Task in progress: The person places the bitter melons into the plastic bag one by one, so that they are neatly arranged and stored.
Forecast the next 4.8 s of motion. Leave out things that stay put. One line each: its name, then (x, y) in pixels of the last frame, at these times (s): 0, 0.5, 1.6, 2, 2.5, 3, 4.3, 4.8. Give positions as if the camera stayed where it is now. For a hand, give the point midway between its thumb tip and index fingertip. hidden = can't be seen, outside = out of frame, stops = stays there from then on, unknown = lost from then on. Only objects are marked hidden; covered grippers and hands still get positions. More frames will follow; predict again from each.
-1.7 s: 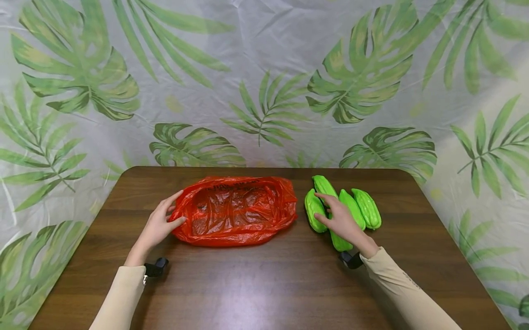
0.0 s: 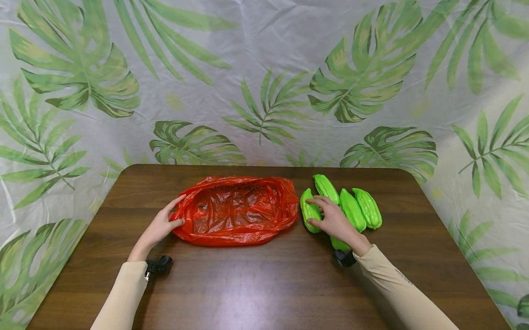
green bitter melon: (311, 211) (312, 207) (303, 199) (300, 197) (286, 196) (269, 198) (232, 208) (218, 212)
right hand: (310, 209) (312, 206) (304, 198) (301, 197) (287, 196) (271, 198) (233, 207) (218, 211)

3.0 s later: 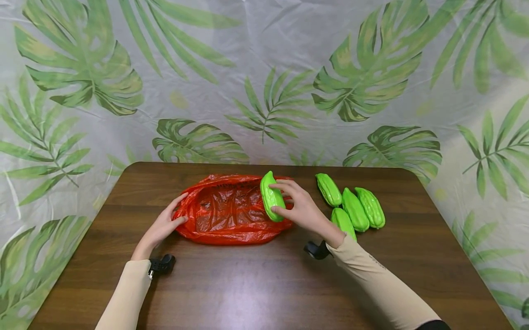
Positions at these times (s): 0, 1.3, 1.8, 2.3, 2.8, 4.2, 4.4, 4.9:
green bitter melon: (272, 197) (235, 207) (221, 210) (212, 212) (204, 213) stops
right hand: (274, 197) (236, 206) (221, 209) (212, 210) (204, 211) (240, 198) (251, 195) (278, 187)

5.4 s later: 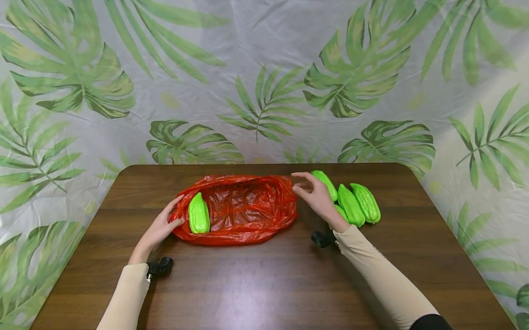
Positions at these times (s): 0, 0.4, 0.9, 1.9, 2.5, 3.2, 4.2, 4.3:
green bitter melon: (325, 186) (324, 186) (323, 187) (318, 187) (313, 191) (311, 193) (311, 185) (310, 183)
right hand: (296, 180) (308, 178) (319, 176) (318, 181) (313, 185) (311, 186) (312, 178) (311, 177)

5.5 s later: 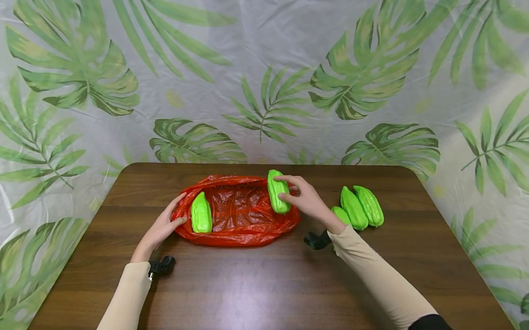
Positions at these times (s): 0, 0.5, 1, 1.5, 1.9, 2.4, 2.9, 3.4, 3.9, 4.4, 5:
green bitter melon: (279, 192) (263, 195) (251, 200) (239, 204) (230, 208) (221, 213) stops
right hand: (280, 186) (265, 190) (253, 196) (241, 201) (232, 205) (223, 211) (230, 208) (242, 203) (259, 200) (276, 197) (293, 197)

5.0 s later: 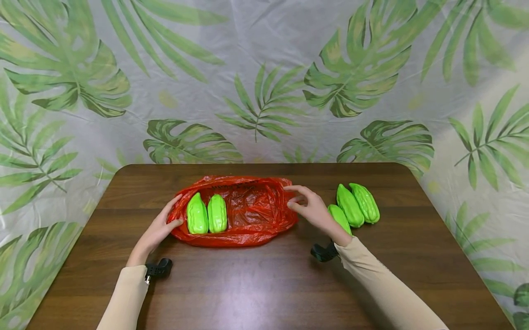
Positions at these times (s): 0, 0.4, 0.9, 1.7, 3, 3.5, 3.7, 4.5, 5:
green bitter melon: (340, 225) (340, 225) (340, 225) (340, 225) (327, 227) (326, 227) (324, 227) (322, 215) (316, 205)
right hand: (289, 196) (301, 195) (318, 197) (333, 204) (324, 210) (323, 211) (320, 211) (319, 199) (315, 191)

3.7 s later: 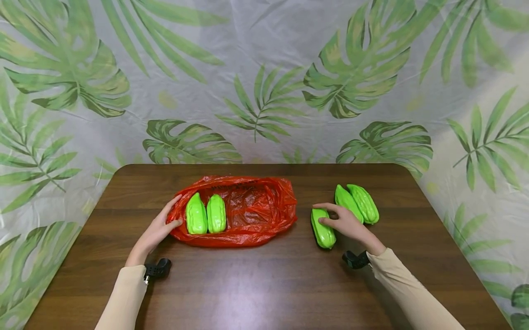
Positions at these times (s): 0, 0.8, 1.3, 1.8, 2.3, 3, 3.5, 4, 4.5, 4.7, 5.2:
green bitter melon: (323, 227) (321, 215) (315, 206) (305, 200) (294, 199) (276, 202) (264, 203) (253, 205) (243, 209) (240, 210) (235, 213)
right hand: (319, 212) (318, 199) (314, 191) (306, 187) (294, 187) (277, 189) (264, 191) (252, 193) (241, 197) (238, 199) (238, 203)

